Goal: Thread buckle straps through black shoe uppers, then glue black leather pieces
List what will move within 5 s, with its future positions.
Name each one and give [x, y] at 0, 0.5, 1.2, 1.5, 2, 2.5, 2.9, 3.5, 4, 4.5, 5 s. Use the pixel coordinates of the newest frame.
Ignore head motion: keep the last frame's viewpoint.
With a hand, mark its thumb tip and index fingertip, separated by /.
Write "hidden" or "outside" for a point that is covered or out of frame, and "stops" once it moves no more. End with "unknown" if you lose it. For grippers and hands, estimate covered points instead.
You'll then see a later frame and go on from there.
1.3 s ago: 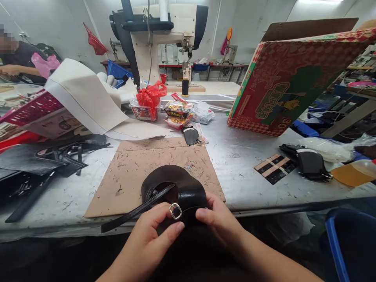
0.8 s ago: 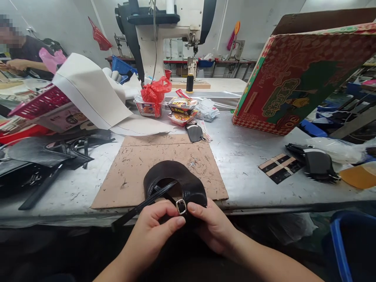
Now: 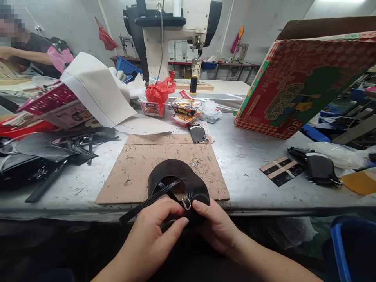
black leather shoe upper with buckle strap: [179, 186] [172, 190] [162, 201] [162, 200] [165, 193] [165, 196] [174, 193] [184, 190] [198, 173] [201, 173] [197, 176]
left hand: [183, 216]/[185, 220] [168, 233]/[173, 239] [151, 248]/[158, 256] [154, 244]/[167, 244] [153, 234]/[165, 230] [170, 250]/[180, 264] [176, 224]/[170, 222] [209, 212]/[205, 211] [196, 195]/[188, 192] [202, 194]/[201, 183] [206, 206]/[211, 190]
right hand: [194, 203]/[185, 199] [182, 233]/[179, 222] [177, 242]/[165, 245] [172, 231]/[168, 236] [171, 212]/[168, 216] [181, 180]/[178, 186] [185, 244]/[186, 224] [200, 244]/[194, 248] [210, 232]/[205, 231] [212, 217]/[204, 218] [211, 203]/[212, 205]

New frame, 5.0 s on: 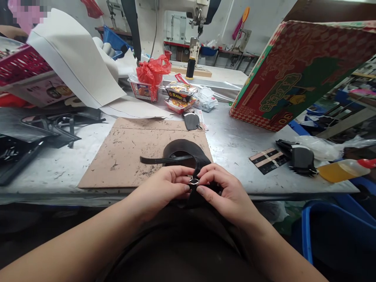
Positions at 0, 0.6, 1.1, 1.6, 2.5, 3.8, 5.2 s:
left hand: [194, 190]/[200, 175] [196, 189]/[200, 172] [200, 187]/[200, 171] [203, 182]/[201, 170] [198, 185]/[198, 170] [196, 185]/[190, 179] [191, 184]/[188, 183]
right hand: [199, 187]/[200, 189] [200, 185]/[201, 186] [203, 184]/[204, 187] [203, 182]/[206, 185] [202, 182]/[207, 185] [202, 185]/[205, 187] [200, 186]/[205, 183]

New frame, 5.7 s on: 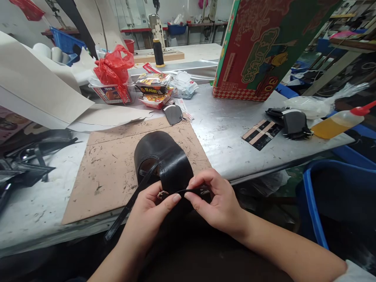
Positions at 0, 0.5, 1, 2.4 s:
black leather shoe upper with buckle strap: [163, 162] [161, 161] [161, 160] [162, 176]
left hand: [182, 194]/[181, 188] [185, 191]/[182, 177] [183, 189]/[178, 178] [172, 212]/[163, 224]
right hand: [189, 194]/[193, 187] [188, 189]/[194, 184] [188, 189]/[198, 181] [172, 209]/[167, 197]

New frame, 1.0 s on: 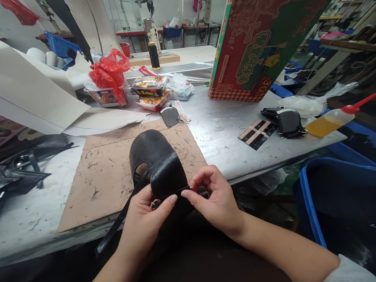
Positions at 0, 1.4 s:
black leather shoe upper with buckle strap: [158, 163] [159, 179]
left hand: [180, 192]/[176, 181] [170, 215]/[162, 228]
right hand: [186, 192]/[196, 183] [170, 213]/[165, 200]

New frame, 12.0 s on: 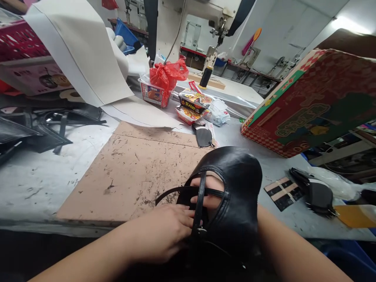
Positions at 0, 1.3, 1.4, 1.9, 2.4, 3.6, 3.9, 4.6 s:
black leather shoe upper with buckle strap: [223, 200] [207, 189] [206, 186] [206, 190] [206, 173] [195, 188] [199, 191] [215, 183]
left hand: [192, 244]/[204, 249] [185, 233]/[204, 207] [183, 230]/[202, 206] [188, 224]/[205, 203] [220, 220]/[217, 212] [217, 229]/[211, 206] [223, 243]/[219, 230] [222, 224]/[208, 227]

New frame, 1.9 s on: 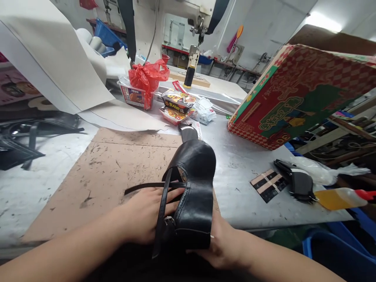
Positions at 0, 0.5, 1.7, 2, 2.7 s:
black leather shoe upper with buckle strap: [189, 194] [183, 178] [172, 196] [176, 198] [191, 188]
left hand: [172, 231]/[189, 207] [196, 227]/[197, 217] [194, 236]/[192, 211] [199, 250]/[198, 235] [196, 231]/[187, 235]
right hand: [188, 247]/[180, 246] [205, 197]/[196, 202] [189, 198]/[186, 210] [194, 204]/[190, 211] [199, 220]/[196, 223]

